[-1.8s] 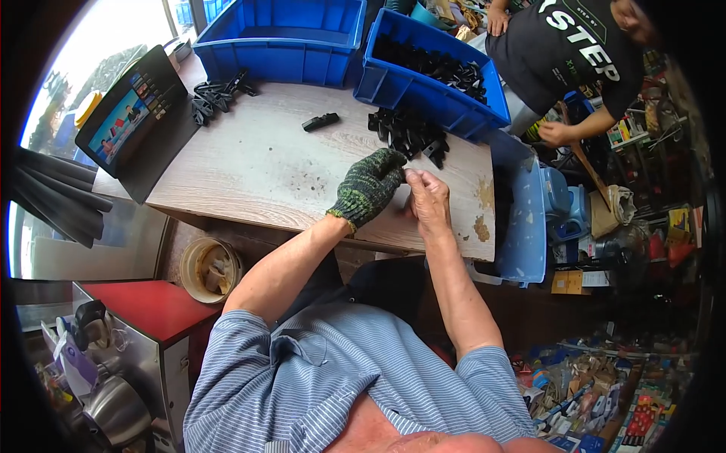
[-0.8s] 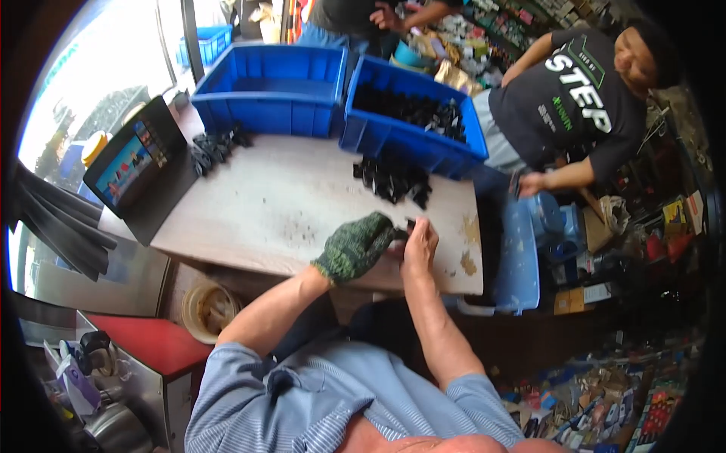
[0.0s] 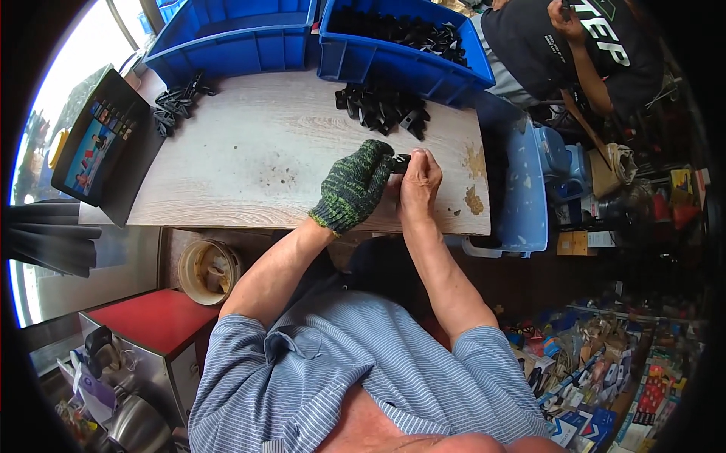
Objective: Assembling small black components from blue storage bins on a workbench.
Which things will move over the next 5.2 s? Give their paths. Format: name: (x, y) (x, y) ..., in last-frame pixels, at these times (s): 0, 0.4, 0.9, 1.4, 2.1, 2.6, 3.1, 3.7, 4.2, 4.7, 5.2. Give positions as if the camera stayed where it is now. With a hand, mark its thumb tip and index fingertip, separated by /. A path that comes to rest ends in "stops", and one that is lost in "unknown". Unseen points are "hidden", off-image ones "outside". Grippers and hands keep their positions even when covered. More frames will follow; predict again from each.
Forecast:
long black plastic housing: (396, 164) (395, 167) (394, 170) (392, 174) (385, 172) (384, 173) (392, 168) (402, 163) (415, 152) hidden hidden
small black clip: (405, 159) (404, 159) (404, 160) (403, 161) (395, 165) (391, 165) hidden hidden hidden hidden hidden
left hand: (388, 165)/(389, 154) (396, 164)/(393, 142) (391, 170)/(386, 160) (379, 179)/(379, 165) (372, 168)/(371, 158) (376, 171)/(377, 157) (395, 169)/(396, 149) (386, 170)/(389, 147) (383, 160)/(380, 135) (392, 151)/(389, 142) (393, 152)/(388, 136)
right hand: (415, 152)/(406, 162) (412, 153)/(410, 168) (411, 152)/(404, 167) (410, 150)/(400, 161) (404, 156)/(395, 163) (404, 154)/(395, 168) (410, 155)/(409, 170) (413, 149)/(404, 170) (447, 144)/(428, 159) (439, 133)/(440, 139) (408, 129)/(414, 141)

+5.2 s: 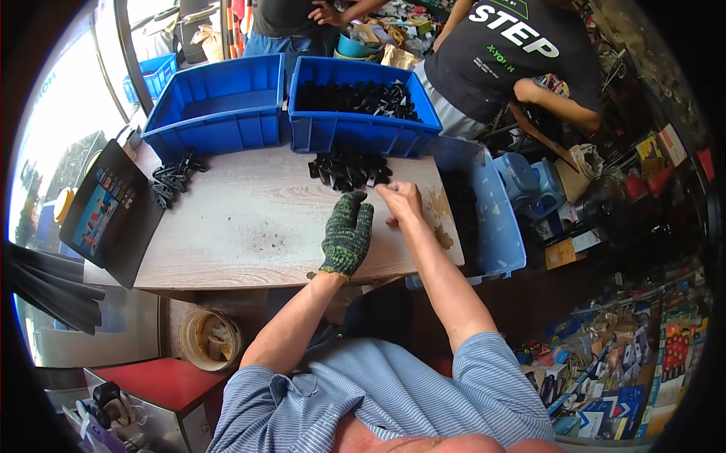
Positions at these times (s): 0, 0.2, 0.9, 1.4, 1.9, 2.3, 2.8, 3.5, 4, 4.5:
small black clip: (379, 186) (372, 197) (374, 206) (379, 210) (385, 214) (384, 213) (382, 216) (385, 216) hidden hidden
long black plastic housing: hidden hidden hidden hidden hidden hidden (227, 200) (378, 225) (415, 209) (445, 195)
left hand: (366, 209)/(360, 196) (367, 210)/(364, 189) (372, 215)/(368, 200) (363, 206)/(363, 196) (196, 172)/(180, 161) (224, 198)/(228, 178) (223, 202)/(215, 192) (367, 228)/(365, 222) (385, 225)/(382, 211) (337, 196)/(341, 181)
right hand: (378, 187)/(385, 197) (379, 196)/(381, 206) (377, 202)/(370, 215) (374, 205)/(370, 210) (388, 205)/(385, 220) (389, 201)/(385, 217) (388, 204)/(384, 221) (397, 205)/(382, 214) (392, 211)/(390, 227) (463, 187)/(452, 195)

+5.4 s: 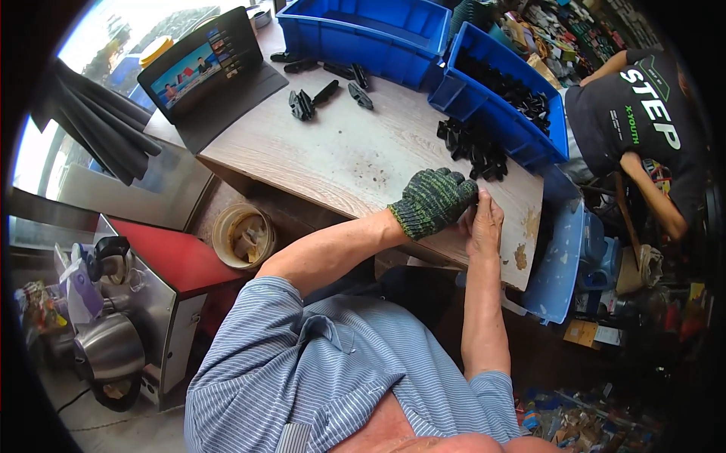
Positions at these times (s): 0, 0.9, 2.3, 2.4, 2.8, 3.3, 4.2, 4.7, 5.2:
long black plastic housing: (304, 104) (340, 137) (460, 209) hidden hidden hidden hidden hidden hidden
small black clip: (478, 191) (474, 201) (466, 204) hidden hidden hidden hidden hidden hidden
long black plastic housing: (295, 106) (295, 106) (295, 106) (295, 106) (295, 106) (327, 114) (370, 149) (408, 167) (410, 168)
small black clip: hidden hidden hidden hidden hidden hidden (469, 169) (473, 165) (482, 178)
left hand: (458, 208)/(467, 194) (333, 141)/(340, 128) (454, 205)/(454, 199) (464, 212)/(465, 201) (463, 217)/(465, 199) (322, 111)/(303, 115) (362, 143)/(365, 134) (389, 166)/(397, 150) (396, 174)/(395, 157)
right hand: (481, 185)/(469, 202) (484, 193)/(472, 207) (479, 200)/(467, 209) (478, 200)/(467, 211) (481, 203)/(475, 217) (555, 217)/(543, 220) (469, 165)/(476, 175) (475, 164)/(475, 176) (483, 174)/(478, 185)

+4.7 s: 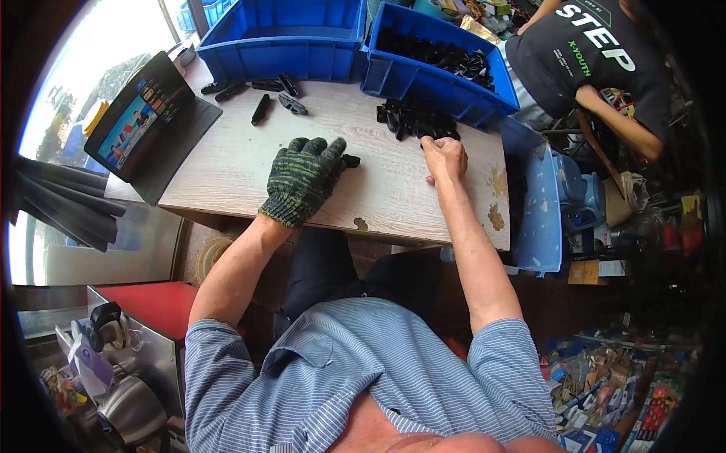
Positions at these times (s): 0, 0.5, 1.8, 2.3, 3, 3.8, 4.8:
long black plastic housing: (348, 161) (353, 161) (393, 174) (419, 179) (461, 173) (498, 169) hidden
small black clip: (425, 139) (436, 151) (420, 170) (426, 173) hidden hidden hidden
long black plastic housing: (261, 109) (261, 109) (261, 109) (261, 109) (261, 109) (265, 106) (287, 109)
left hand: (338, 164)/(342, 145) (346, 170)/(342, 154) (380, 178)/(377, 171) (404, 171)/(403, 160) (430, 179)/(421, 162) (269, 111)/(260, 104) (293, 112)/(285, 95)
right hand: (426, 138)/(430, 150) (437, 146)/(435, 158) (431, 162)/(420, 175) (434, 167)/(425, 180) (436, 168)/(431, 182) (516, 159)/(506, 169) (445, 137)/(448, 145)

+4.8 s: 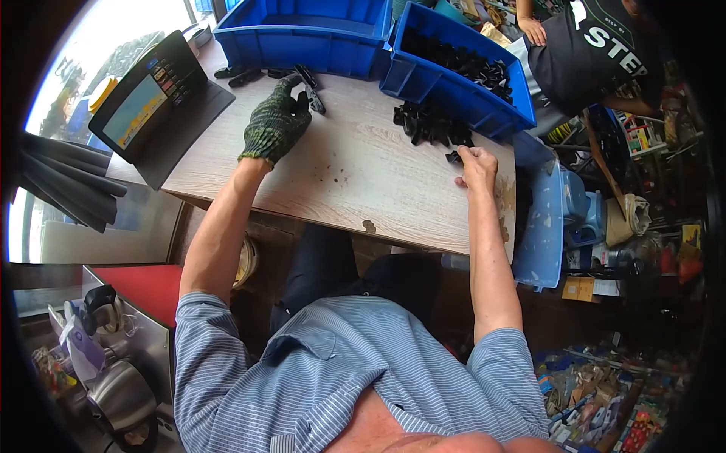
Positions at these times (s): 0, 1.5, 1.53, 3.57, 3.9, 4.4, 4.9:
long black plastic housing: (302, 102) (333, 138) (333, 138) (491, 179) hidden hidden hidden
long black plastic housing: (315, 101) (315, 101) (315, 101) hidden hidden (362, 139) (358, 129)
small black clip: (454, 156) (428, 175) (428, 175) hidden hidden hidden hidden
small black clip: hidden (461, 164) (461, 164) (461, 164) (461, 164) (458, 158) (432, 183)
left hand: (308, 105)/(301, 87) (426, 167)/(419, 172) (426, 166)/(419, 171) (324, 119)/(338, 99) (330, 119)/(341, 106) (364, 133)/(366, 116) (421, 179)/(428, 155)
right hand: (458, 145)/(460, 152) (434, 164)/(434, 172) (433, 163)/(434, 172) (503, 172)/(493, 178) (499, 173)/(498, 175) (459, 160)/(462, 165) (440, 174)/(437, 183)

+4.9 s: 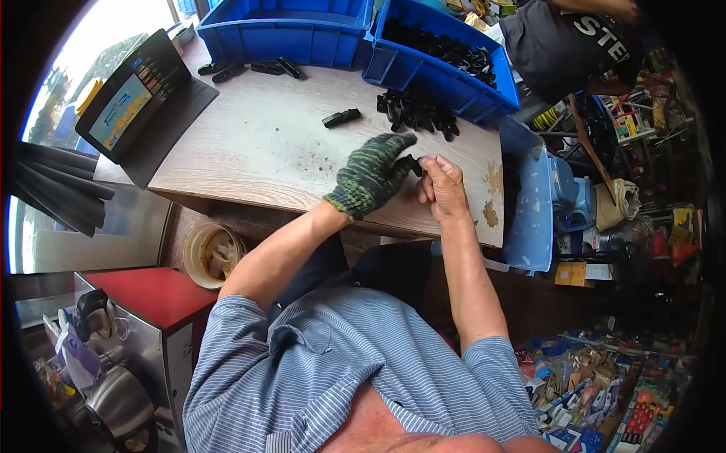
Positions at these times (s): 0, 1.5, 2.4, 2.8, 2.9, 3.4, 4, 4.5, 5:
long black plastic housing: (340, 118) (425, 169) (426, 174) (444, 172) (448, 171) (467, 169) hidden hidden hidden
small black clip: (416, 166) (434, 161) (434, 167) hidden hidden hidden hidden hidden hidden
long black plastic housing: (290, 68) (290, 68) (290, 68) (290, 68) (290, 68) (305, 77) (321, 89) (331, 100) (347, 115)
small black clip: hidden hidden hidden hidden hidden hidden (446, 137) (450, 134) (435, 146)
left hand: (406, 164)/(411, 140) (406, 171)/(406, 161) (409, 181)/(414, 166) (436, 179)/(434, 158) (437, 179)/(433, 157) (300, 79)/(305, 63) (318, 91)/(316, 85) (326, 95)/(319, 100) (351, 117)/(342, 96)
right hand: (424, 159)/(422, 168) (444, 155)/(430, 167) (444, 162)/(432, 168) (446, 164)/(438, 176) (445, 164)/(439, 176) (487, 162)/(474, 169) (455, 139)/(460, 149) (444, 135)/(449, 147) (436, 144)/(434, 153)

